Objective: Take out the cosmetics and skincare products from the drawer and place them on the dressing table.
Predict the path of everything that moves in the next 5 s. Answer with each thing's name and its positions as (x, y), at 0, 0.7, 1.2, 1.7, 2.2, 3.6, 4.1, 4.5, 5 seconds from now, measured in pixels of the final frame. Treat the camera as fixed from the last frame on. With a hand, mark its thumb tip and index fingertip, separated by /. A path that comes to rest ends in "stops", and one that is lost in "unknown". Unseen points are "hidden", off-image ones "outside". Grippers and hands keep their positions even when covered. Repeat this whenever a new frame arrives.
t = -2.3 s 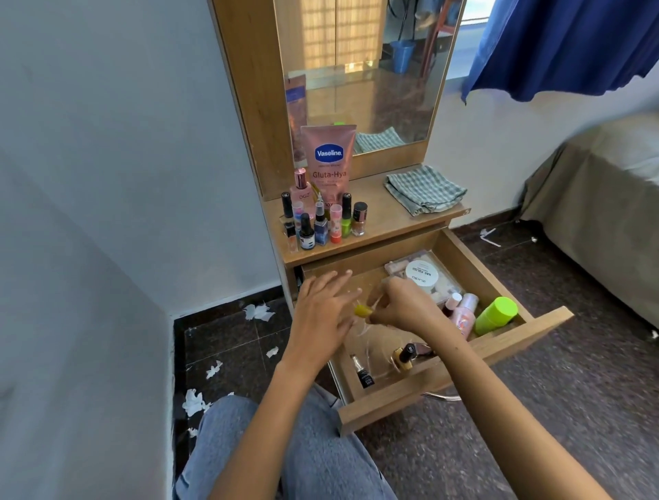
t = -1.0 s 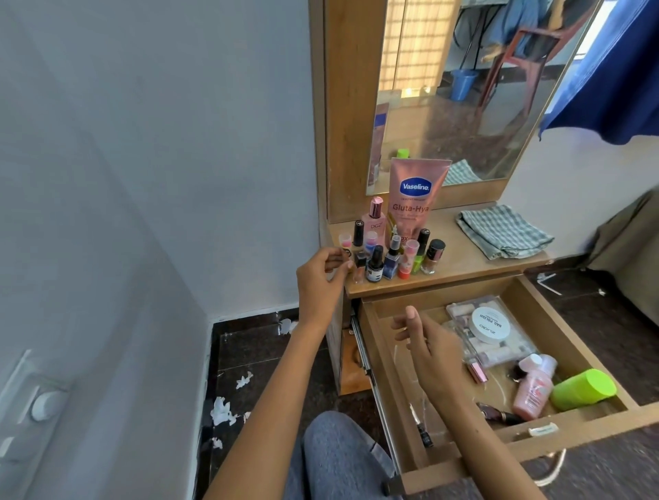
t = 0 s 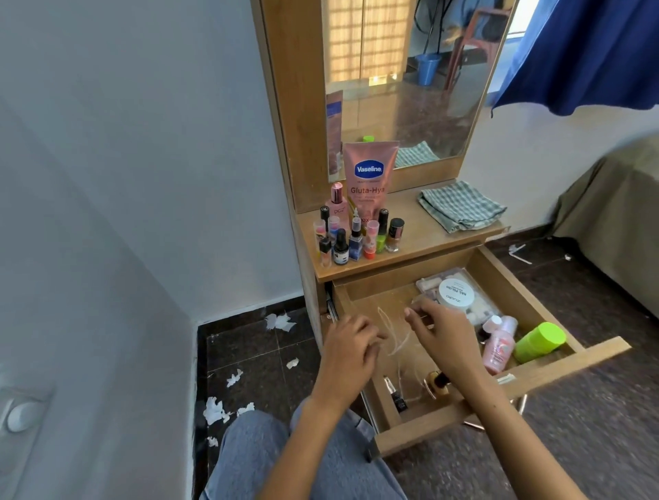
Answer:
dark glitter nail polish bottle: (396, 398) (405, 381) (405, 327) (331, 265) (329, 251) stops
yellow nail polish with black cap: (436, 385) (436, 385) (436, 385) (436, 385) (436, 385) (400, 286) (407, 248) (395, 237) (388, 233)
left hand: (381, 341)/(387, 334) (398, 354)/(408, 349) (400, 334)/(401, 316) (335, 279)/(324, 264) (333, 265)/(323, 260) (409, 286)/(406, 274) (399, 303)/(387, 266) (396, 300)/(376, 265) (397, 298)/(379, 265)
right hand: (407, 312)/(409, 319) (422, 308)/(420, 316) (426, 298)/(422, 310) (401, 309)/(400, 318) (399, 313)/(399, 320) (402, 310)/(404, 283) (399, 261)/(410, 256) (388, 252)/(400, 244) (382, 245)/(394, 238)

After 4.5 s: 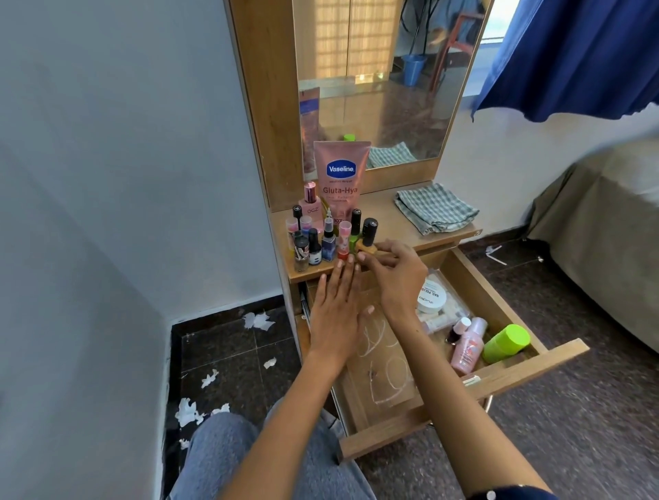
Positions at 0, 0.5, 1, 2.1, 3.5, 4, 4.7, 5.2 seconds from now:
clear perfume bottle with rose cap: hidden hidden (410, 324) (390, 332) (386, 296) (342, 285) (273, 207) (288, 208)
left hand: (368, 302)/(349, 266) (369, 299)/(352, 266) (373, 294)/(355, 256) (369, 297)/(354, 257) (390, 312)/(384, 295) (351, 293)/(343, 269) (280, 214)/(270, 193) (281, 226)/(278, 201)
right hand: (361, 253)/(373, 246) (355, 246)/(367, 239) (415, 309)/(420, 305) (382, 324)/(396, 312) (384, 295)/(394, 280) (373, 283)/(373, 290) (337, 271)/(333, 262) (352, 273)/(348, 271)

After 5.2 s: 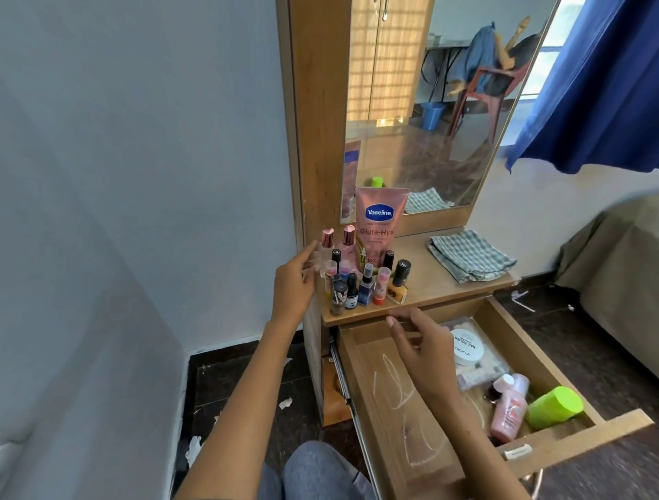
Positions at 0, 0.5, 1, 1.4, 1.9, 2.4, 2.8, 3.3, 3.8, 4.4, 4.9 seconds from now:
maroon nail polish with black cap: (482, 447) (482, 447) (481, 444) (459, 378) (442, 332) (424, 286) (414, 284) stops
round white jar: (465, 346) (465, 346) (465, 346) (465, 346) (465, 346) (465, 346) (465, 346) (465, 346) (456, 343) (413, 387) (421, 385)
left hand: (317, 267)/(315, 242) (396, 367)/(403, 359) (465, 432)/(468, 422) (445, 384)/(444, 361) (424, 351)/(418, 322) (420, 357)/(400, 311) (413, 354)/(398, 313) (412, 352)/(399, 312) (408, 350)/(396, 311) (406, 348)/(396, 310) (386, 354)/(395, 311)
right hand: (390, 321)/(387, 318) (441, 353)/(439, 349) (480, 372)/(480, 363) (491, 358)/(490, 355) (422, 333)/(432, 336) (412, 289)/(419, 282) (414, 294)/(413, 276) (435, 305)/(436, 290) (450, 344)/(462, 329) (395, 397)/(405, 363) (451, 356)/(465, 332)

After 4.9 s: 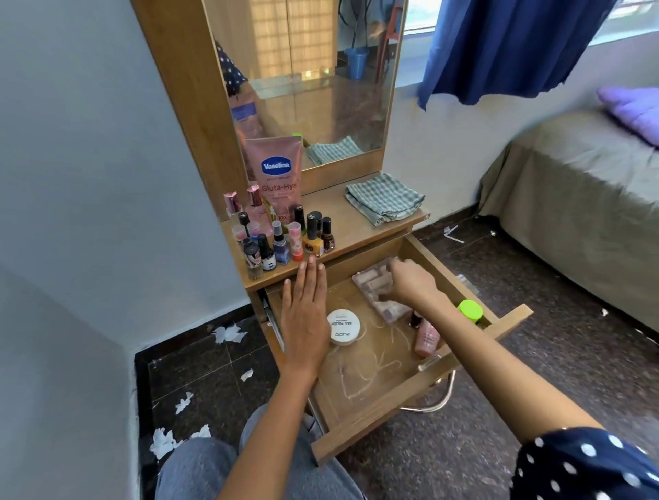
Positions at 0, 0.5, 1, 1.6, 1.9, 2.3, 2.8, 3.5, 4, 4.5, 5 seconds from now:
round white jar: (343, 327) (343, 327) (343, 327) (343, 327) (343, 327) (343, 327) (343, 327) (343, 327) (344, 329) (358, 309) (359, 221)
clear flat plastic case: (383, 289) (387, 286) (374, 290) (382, 266) (361, 216) (349, 215) (345, 201) stops
left hand: (314, 306)/(315, 263) (313, 307)/(316, 264) (312, 309)/(316, 265) (319, 309)/(323, 265) (324, 310)/(324, 264) (324, 311)/(321, 265) (327, 307)/(322, 264) (326, 307)/(325, 265) (320, 307)/(321, 269) (322, 302)/(325, 281) (320, 306)/(326, 280)
right hand: (376, 295)/(387, 271) (369, 310)/(395, 268) (354, 303)/(387, 262) (365, 281)/(414, 241) (341, 234)/(391, 194) (338, 233)/(368, 200) (361, 265)/(363, 242) (358, 253)/(354, 238) (340, 345)/(335, 314) (347, 319)/(362, 297) (343, 234)/(367, 208)

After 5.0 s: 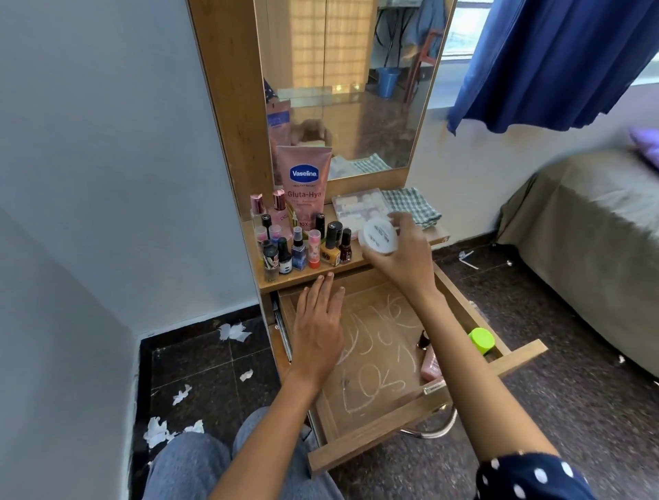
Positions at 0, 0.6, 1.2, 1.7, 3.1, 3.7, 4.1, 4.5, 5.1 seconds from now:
round white jar: (379, 236) (354, 215) stops
dark nail polish with pale pink cap: (423, 340) (427, 339) (431, 339) (403, 303) (362, 249) (360, 253) (359, 252) (358, 249) (372, 246)
left hand: (330, 315)/(339, 290) (337, 311)/(342, 290) (421, 334)/(419, 333) (406, 309)/(399, 314) (375, 322)/(377, 313) (361, 302)/(352, 259) (358, 309)/(348, 263) stops
right hand: (362, 246)/(388, 223) (382, 255)/(379, 246) (446, 297)/(449, 282) (434, 298)/(434, 286) (359, 253)/(361, 241) (367, 252)/(351, 239) (359, 253)/(356, 247) (359, 252)/(354, 246) (380, 253)/(376, 242)

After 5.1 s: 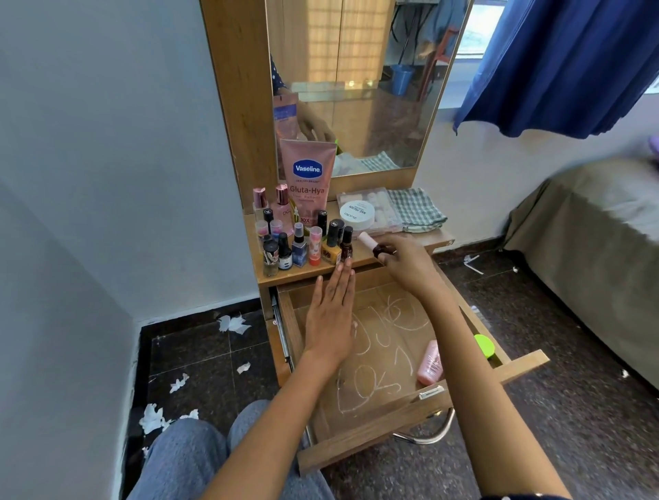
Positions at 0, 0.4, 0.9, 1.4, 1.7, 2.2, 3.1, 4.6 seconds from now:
dark nail polish with pale pink cap: (374, 245) (359, 238) stops
pink lotion bottle: (430, 363) (430, 363) (430, 363) (430, 363) (448, 356) (415, 324) (381, 223) (378, 222)
lime green bottle: (483, 346) (483, 346) (483, 346) (483, 346) (483, 346) (483, 346) (483, 346) (472, 355)
left hand: (357, 313)/(348, 264) (358, 310)/(347, 264) (357, 310)/(348, 264) (394, 325)/(388, 303) (444, 361)/(422, 359) (406, 333)/(390, 326) (371, 302)/(362, 260) (466, 340)/(467, 333)
right hand: (382, 253)/(378, 241) (361, 249)/(365, 236) (355, 249)/(361, 230) (428, 305)/(424, 287) (444, 303)/(442, 287) (437, 300)/(437, 288) (369, 235)/(382, 224) (454, 280)/(448, 274)

